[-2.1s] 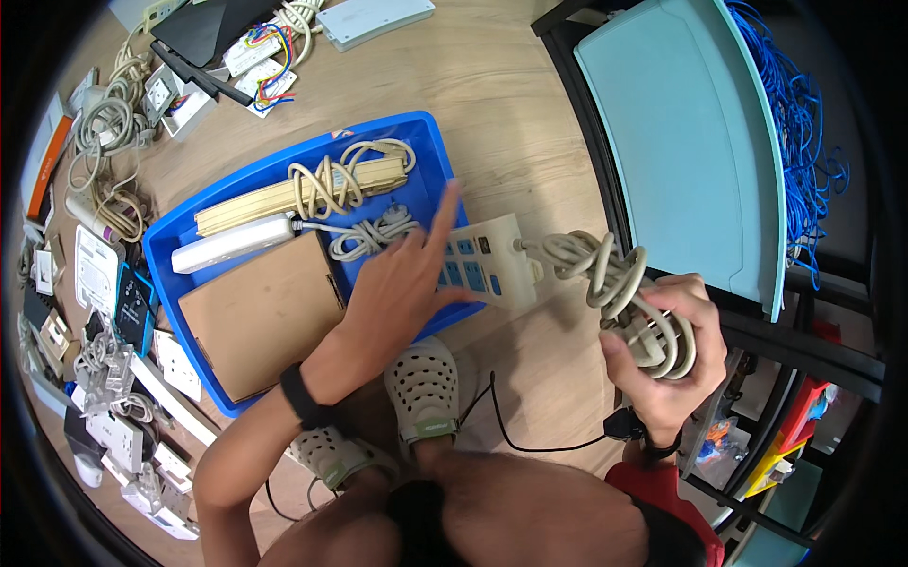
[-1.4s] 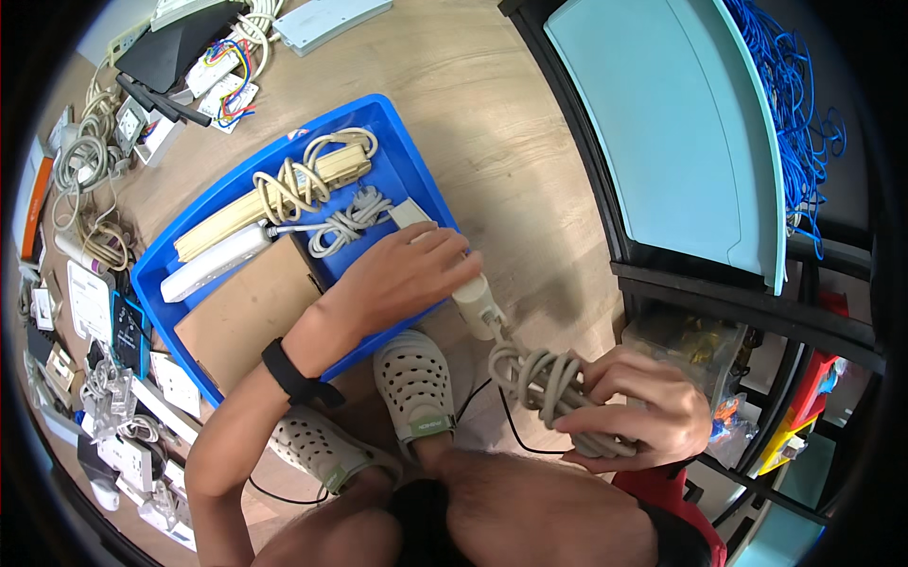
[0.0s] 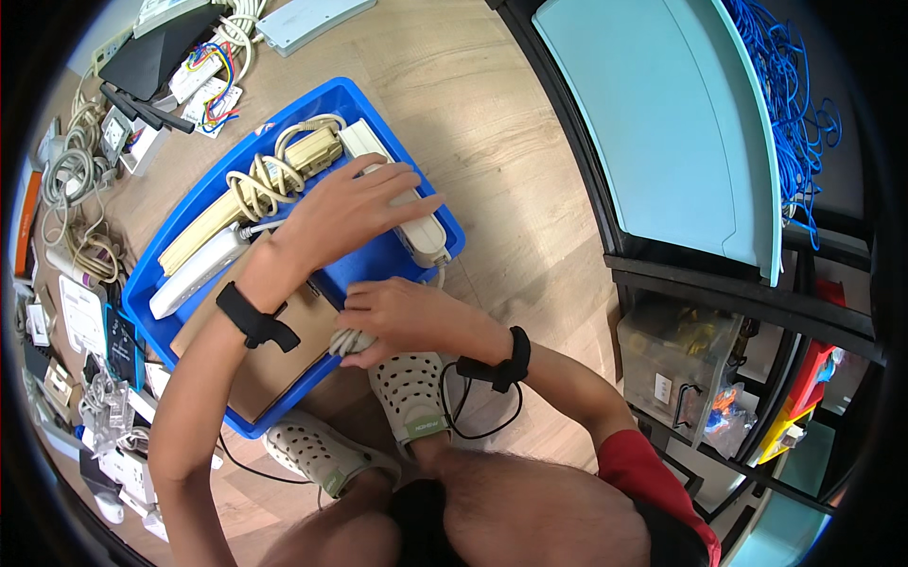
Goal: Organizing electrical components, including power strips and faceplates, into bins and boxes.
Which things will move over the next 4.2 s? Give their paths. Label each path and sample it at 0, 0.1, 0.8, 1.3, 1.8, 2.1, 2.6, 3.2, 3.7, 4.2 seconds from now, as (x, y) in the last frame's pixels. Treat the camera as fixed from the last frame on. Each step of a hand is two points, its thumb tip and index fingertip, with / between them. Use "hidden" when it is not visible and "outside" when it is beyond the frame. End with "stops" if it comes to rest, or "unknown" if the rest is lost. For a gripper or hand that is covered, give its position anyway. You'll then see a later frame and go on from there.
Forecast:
beige power strip with blue sockets and coiled cord: (396, 196) (394, 194) (399, 194) (401, 180) (394, 183) (394, 186) (391, 190) (383, 188) (384, 189) (366, 202)
left hand: (389, 210)/(431, 198) (376, 209)/(420, 188) (404, 376)/(387, 288) (447, 349)/(418, 300) (413, 344)/(401, 291) (385, 325)/(392, 272) (332, 271)/(353, 259) (336, 257)/(346, 235) (345, 289)/(347, 243) (185, 259)/(166, 232)
right hand: (353, 360)/(349, 328) (345, 353)/(341, 320) (440, 242)/(466, 198) (425, 248)/(455, 194) (429, 235)/(448, 196) (423, 241)/(444, 204) (413, 248)/(445, 213) (406, 247)/(446, 201) (400, 245)/(427, 190) (396, 217)/(427, 164)

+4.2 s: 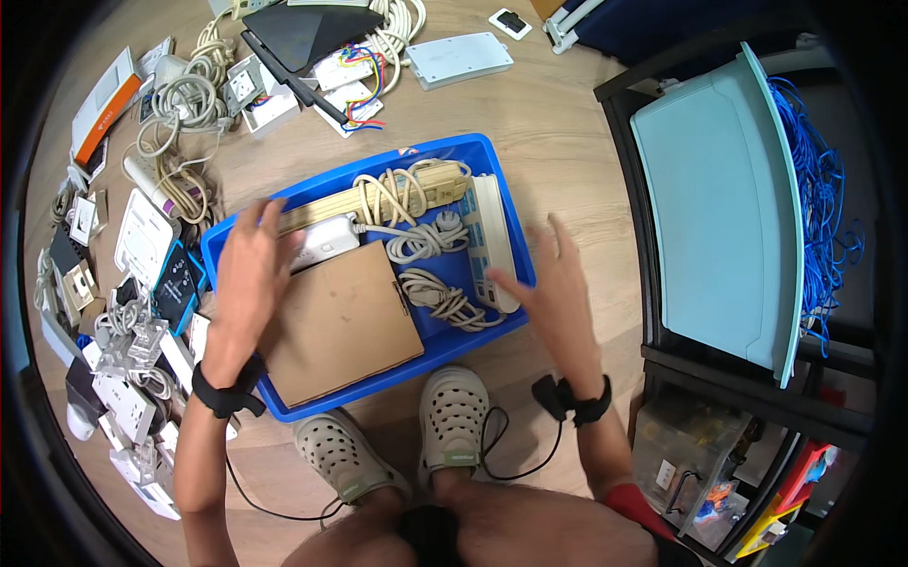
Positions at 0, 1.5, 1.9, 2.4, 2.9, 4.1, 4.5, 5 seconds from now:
white and purple power strip wrapped in cord: (163, 186) (163, 186) (163, 186) (163, 186) (163, 186) (128, 226) (264, 279) (392, 326)
yellowed power strip wrapped in cord: (366, 201) (320, 220) (352, 211) stops
left hand: (291, 237)/(281, 204) (261, 289)/(250, 264) (246, 374)/(241, 384) (255, 345)/(256, 364) (183, 257)/(184, 263) (98, 268)/(132, 283) (227, 390)/(250, 372) (342, 364)/(333, 373)
right hand: (499, 269)/(535, 233) (417, 209)/(387, 180) (495, 201)/(515, 191) (509, 210)/(528, 215) (358, 186)/(380, 132) (305, 234)/(319, 194) (345, 205)/(344, 236) (468, 287)/(472, 266)

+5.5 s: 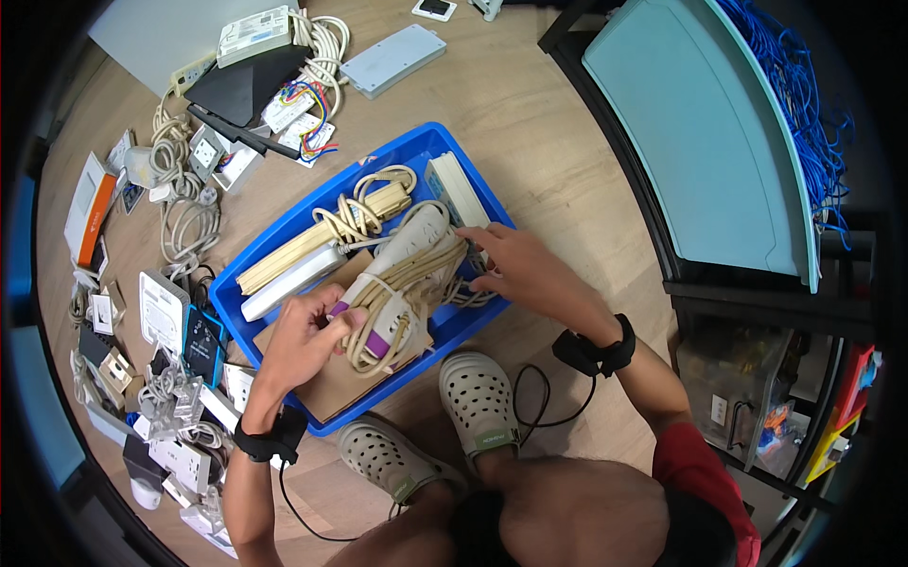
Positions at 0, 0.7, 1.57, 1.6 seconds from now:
white and purple power strip wrapped in cord: (397, 283) (434, 243) (428, 215) (428, 214)
left hand: (361, 313)/(349, 326) (472, 324)/(440, 321) (479, 297)/(446, 289) (477, 297)/(446, 290)
right hand: (471, 276)/(461, 228) (424, 279)/(450, 188) (441, 258)/(446, 201) (441, 257)/(445, 201)

